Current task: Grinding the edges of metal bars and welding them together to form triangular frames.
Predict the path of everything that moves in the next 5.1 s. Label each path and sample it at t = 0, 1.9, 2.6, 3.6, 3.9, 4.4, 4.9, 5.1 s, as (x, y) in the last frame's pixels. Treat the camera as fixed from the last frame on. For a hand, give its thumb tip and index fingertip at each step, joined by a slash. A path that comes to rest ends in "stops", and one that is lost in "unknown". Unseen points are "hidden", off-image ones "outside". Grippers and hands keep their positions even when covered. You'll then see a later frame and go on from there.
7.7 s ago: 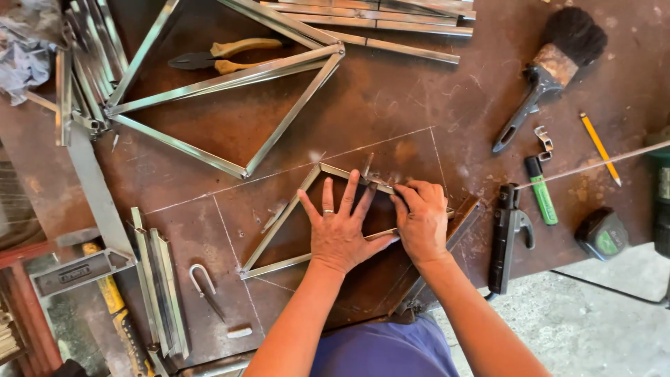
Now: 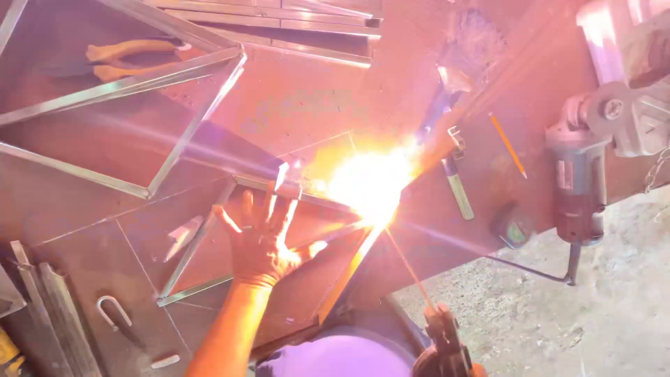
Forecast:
black welding electrode holder with rod: (446, 343) (456, 348) (386, 293) (374, 266) (370, 267) (364, 267) (375, 268) (372, 268)
left hand: (325, 241)/(295, 190) (323, 240)/(300, 192) (326, 239)/(298, 192) (325, 243)/(297, 192) (326, 243)/(297, 192) (333, 236)/(302, 206) (326, 243)/(295, 192) (324, 243)/(296, 193)
right hand: (437, 326)/(437, 310) (454, 374)/(447, 355) (374, 328)/(390, 298) (378, 301)/(386, 275) (372, 298)/(381, 274) (371, 304)/(363, 286) (377, 300)/(385, 277) (374, 299)/(382, 277)

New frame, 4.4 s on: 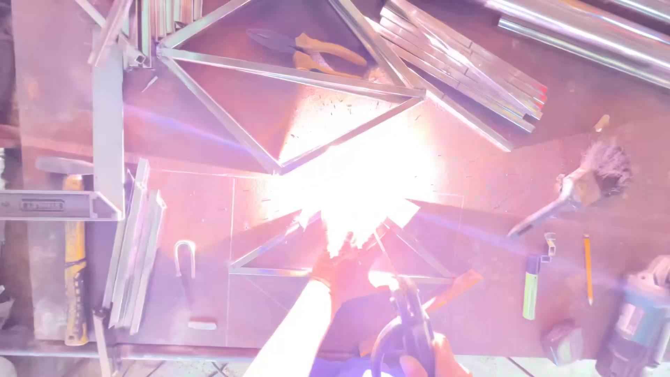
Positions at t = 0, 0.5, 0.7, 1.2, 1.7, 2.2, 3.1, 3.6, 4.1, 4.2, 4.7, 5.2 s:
black welding electrode holder with rod: (415, 325) (419, 329) (417, 328) (417, 328) (458, 361) outside (517, 318) (527, 328) (515, 320) stops
left hand: (381, 278)/(364, 238) (393, 286)/(393, 230) (391, 286)/(392, 231) (393, 285)/(390, 230) (397, 281)/(397, 228) (406, 277)/(407, 220) (365, 270)/(374, 255) (353, 267)/(364, 259) (324, 263)/(318, 249) (326, 261)/(319, 247) (330, 262)/(324, 249) (332, 261)/(322, 248)
right hand: (409, 364)/(403, 341) (410, 361)/(423, 342) (408, 359)/(420, 340) (406, 360)/(418, 343) outside/(438, 350) outside (496, 317)/(527, 307) (505, 320)/(542, 319) (381, 265)/(397, 250) (379, 263)/(394, 252) (384, 262)/(396, 255) (385, 263)/(395, 257)

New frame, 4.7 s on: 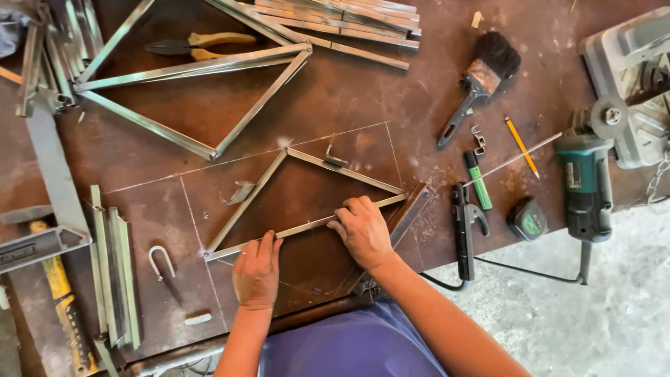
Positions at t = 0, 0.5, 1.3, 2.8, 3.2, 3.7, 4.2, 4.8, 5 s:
short steel bar: hidden hidden hidden (109, 252) (238, 261) (265, 261) (235, 270) (270, 247) (266, 251)
left hand: (282, 240)/(272, 230) (284, 238)/(271, 230) (285, 238)/(270, 231) (123, 288)/(114, 287) (271, 267)/(268, 273) (260, 262)/(261, 270) (246, 269)/(253, 281) (244, 260)/(249, 265) (153, 286)/(145, 293)
right hand: (328, 222)/(336, 213) (329, 223)/(335, 214) (328, 223)/(334, 215) (355, 258)/(357, 248) (296, 292)/(291, 268) (318, 272)/(317, 258) (285, 287)/(275, 245) (314, 260)/(312, 247) (311, 261)/(312, 241)

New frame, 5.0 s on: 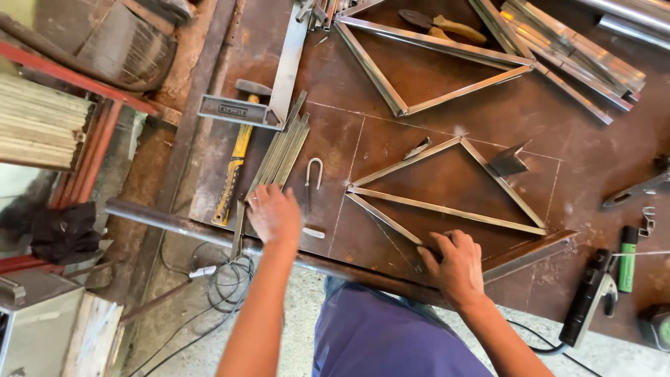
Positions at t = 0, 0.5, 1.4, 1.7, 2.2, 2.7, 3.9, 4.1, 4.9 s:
short steel bar: (385, 220) (390, 222) (409, 228) (401, 228) (391, 227) (385, 227) (373, 228) (376, 228) (380, 232)
short steel bar: (278, 160) (313, 167) (559, 248) (516, 254) (494, 267) (487, 263) (483, 257) stops
left hand: (291, 193)/(282, 196) (307, 205)/(300, 199) (487, 279)/(479, 259) (428, 230)/(408, 250) (402, 223)/(393, 243) (397, 226)/(387, 241) (383, 224)/(374, 236) (385, 224)/(375, 237) (390, 229)/(379, 241)
right hand: (419, 251)/(430, 235) (432, 249)/(440, 235) (539, 244)/(533, 255) (502, 247)/(504, 266) (486, 264)/(495, 277) (490, 263)/(497, 273) (456, 262)/(453, 266) (456, 263)/(453, 266) (456, 273)/(456, 267)

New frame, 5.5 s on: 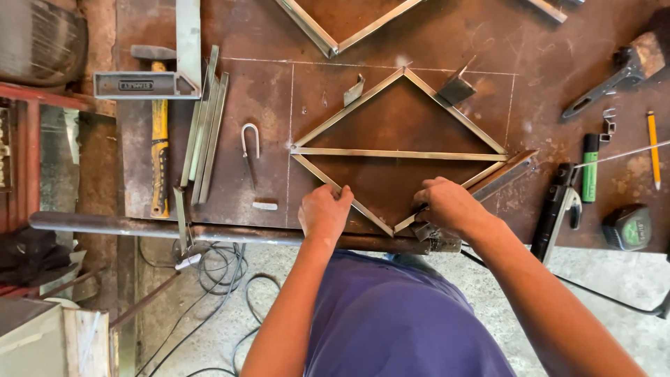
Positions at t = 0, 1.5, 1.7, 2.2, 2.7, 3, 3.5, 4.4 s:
left hand: (347, 191)/(340, 205) (383, 236)/(365, 205) (385, 235)/(366, 204) (387, 236)/(369, 204) (382, 235)/(362, 204) (367, 221)/(361, 201) (359, 222)/(355, 203) (459, 199)/(446, 198)
right hand: (420, 221)/(422, 208) (408, 244)/(413, 226) (410, 241)/(413, 228) (411, 236)/(414, 226) (406, 239)/(407, 226) (410, 239)/(410, 225) (404, 238)/(406, 228) (467, 270)/(483, 257)

